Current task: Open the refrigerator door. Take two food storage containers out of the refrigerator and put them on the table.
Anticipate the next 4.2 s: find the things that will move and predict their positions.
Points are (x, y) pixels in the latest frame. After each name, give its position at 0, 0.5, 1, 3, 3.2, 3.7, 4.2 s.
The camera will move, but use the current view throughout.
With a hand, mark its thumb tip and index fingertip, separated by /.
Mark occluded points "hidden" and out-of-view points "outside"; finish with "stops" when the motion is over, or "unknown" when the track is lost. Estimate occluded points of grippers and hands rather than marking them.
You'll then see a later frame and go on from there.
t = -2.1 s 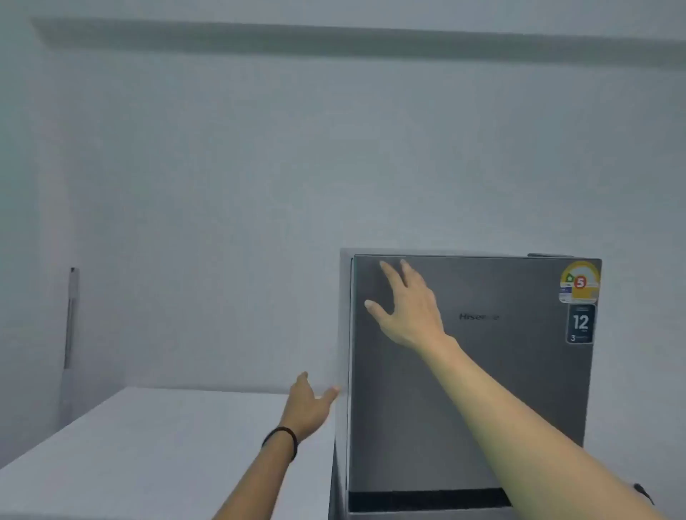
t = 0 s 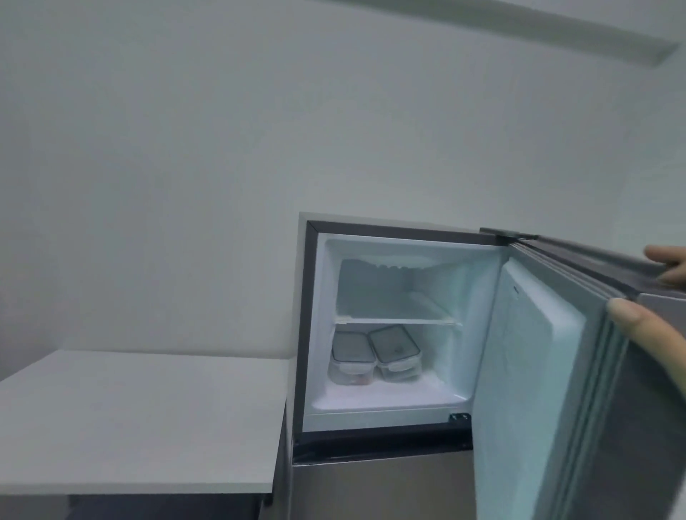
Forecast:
clear lidded container with reddish contents: (353, 356) (353, 356) (353, 356) (357, 352) (359, 351) (368, 352) (363, 377)
clear lidded container with orange-brown contents: (396, 352) (396, 352) (396, 352) (400, 350) (401, 351) (412, 358) (417, 388)

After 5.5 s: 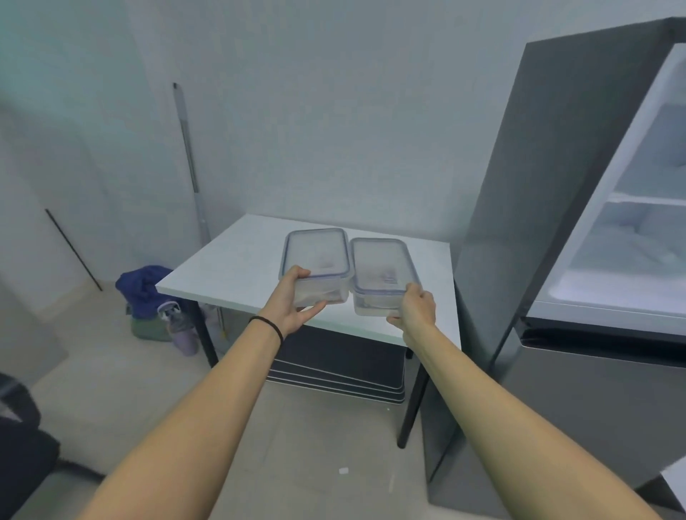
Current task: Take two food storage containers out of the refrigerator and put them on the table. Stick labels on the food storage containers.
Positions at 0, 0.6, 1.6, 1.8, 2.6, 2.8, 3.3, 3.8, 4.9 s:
clear lidded container with reddish contents: (316, 264) (323, 247) (361, 278) stops
clear lidded container with orange-brown contents: (383, 273) (373, 263) (403, 296) (405, 298) (402, 290) stops
left hand: (313, 271)/(312, 275) (319, 257)/(318, 260) (354, 294)/(354, 294) (351, 293)/(350, 297) (346, 285)/(332, 283) (329, 279)/(325, 279) (282, 276)/(284, 278) (295, 277)/(296, 266) (295, 280)/(299, 267)
right hand: (412, 287)/(407, 291) (389, 279)/(390, 282) (413, 310)/(417, 311) (415, 312)/(419, 314) (403, 295)/(413, 287) (377, 276)/(387, 266) (302, 275)/(306, 269) (306, 270)/(312, 270) (307, 270)/(306, 266)

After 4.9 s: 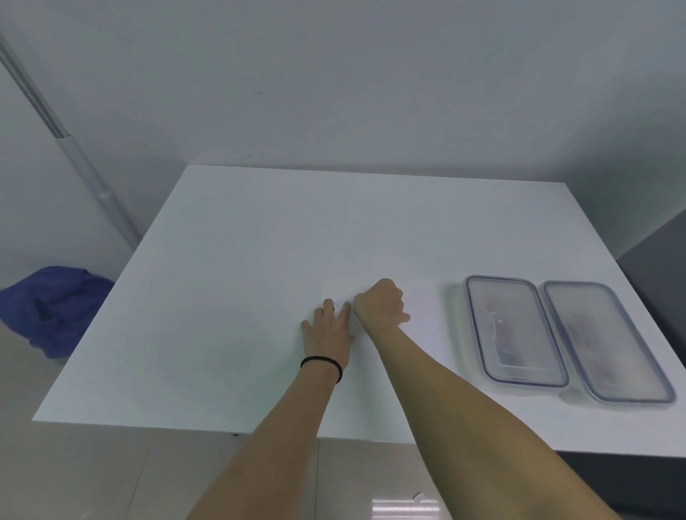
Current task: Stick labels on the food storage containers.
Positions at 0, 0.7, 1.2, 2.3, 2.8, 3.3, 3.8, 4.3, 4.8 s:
small white label: hidden (480, 279) (597, 290) (586, 297) stops
left hand: (348, 328)/(345, 294) (472, 266)/(474, 280) (594, 287)/(589, 291) (561, 291)/(550, 292) (578, 308)/(565, 295) (538, 290)/(510, 258) (360, 312)/(343, 289) (328, 328)/(315, 301) (328, 328)/(315, 300)
right hand: (368, 303)/(369, 299) (490, 273)/(484, 281) (609, 291)/(603, 296) (602, 306)/(617, 310) (608, 323)/(589, 291) (561, 295)/(565, 266) (400, 306)/(405, 279) (346, 318)/(349, 310) (341, 301)/(347, 297)

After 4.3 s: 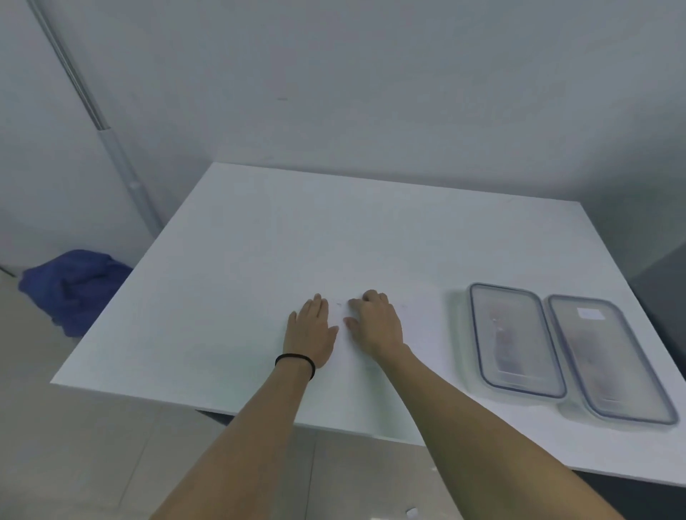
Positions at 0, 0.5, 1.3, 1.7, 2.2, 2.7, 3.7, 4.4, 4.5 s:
small white label: hidden hidden hidden (346, 301) (375, 279) (466, 285) (502, 302) stops
left hand: (332, 322)/(322, 296) (332, 323)/(322, 296) (331, 323)/(322, 295) (332, 323)/(323, 295) (367, 272)/(373, 278) (462, 283)/(459, 289) (488, 293)/(487, 296) (498, 316)/(488, 290) (501, 317)/(490, 290)
right hand: (350, 315)/(354, 308) (347, 299)/(353, 295) (349, 302)/(350, 297) (351, 301)/(357, 300) (386, 282)/(384, 284) (484, 288)/(476, 288) (521, 302)/(510, 303) (520, 315)/(515, 297) (520, 317)/(515, 295)

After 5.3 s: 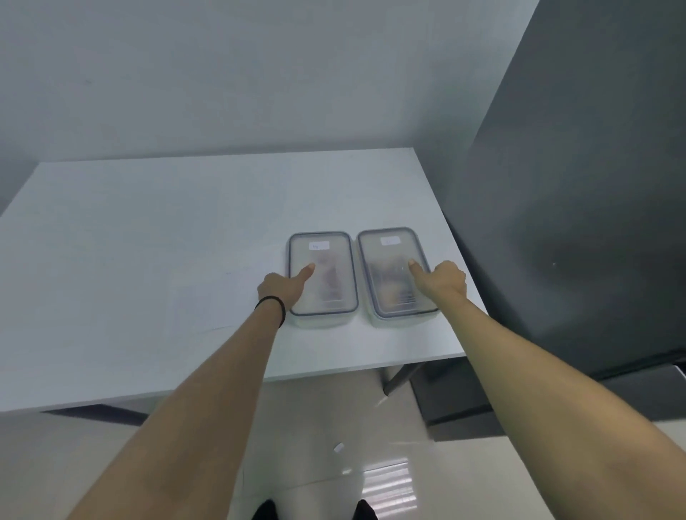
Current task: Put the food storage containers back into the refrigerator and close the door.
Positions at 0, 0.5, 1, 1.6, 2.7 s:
clear lidded container with reddish contents: (323, 277) (327, 280) (326, 286) (355, 263) hidden
clear lidded container with orange-brown contents: (398, 276) (399, 278) (399, 279) (468, 249) outside
small white label: (390, 240) (391, 242) (389, 242) (455, 187) outside
small white label: (319, 246) (323, 247) (319, 250) (343, 196) outside
left hand: (314, 265)/(284, 287) (324, 269)/(286, 283) (320, 273)/(297, 285) (322, 250)/(335, 249) unknown
right hand: (411, 260)/(430, 281) (405, 277)/(422, 282) (408, 276)/(421, 274) (486, 250)/(475, 247) unknown

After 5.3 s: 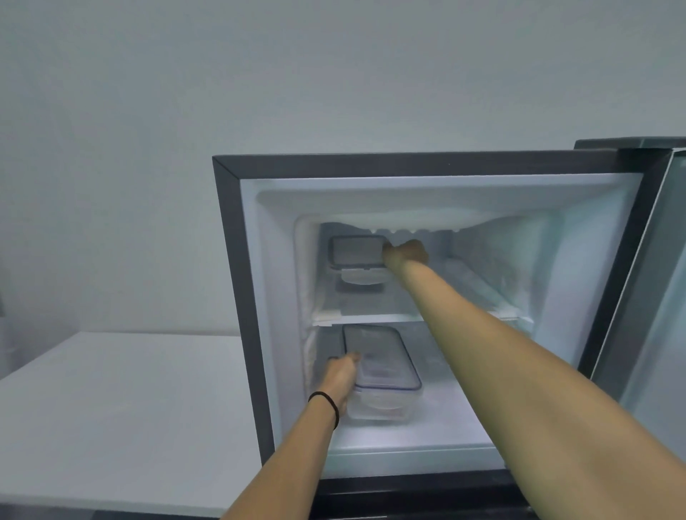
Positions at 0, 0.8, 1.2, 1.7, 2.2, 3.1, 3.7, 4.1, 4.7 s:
gray freezer door: (652, 322) (652, 322) (652, 322) (652, 322) outside outside outside outside (471, 369)
clear lidded container with reddish contents: (381, 370) (363, 361) (359, 359) (358, 368) (358, 368) (358, 368) (358, 368) hidden hidden
left hand: (359, 355)/(352, 360) (339, 364)/(326, 352) (362, 366)/(353, 375) outside unknown
right hand: (386, 242)/(394, 255) (353, 274)/(368, 248) (389, 295)/(410, 263) (668, 372)/outside unknown

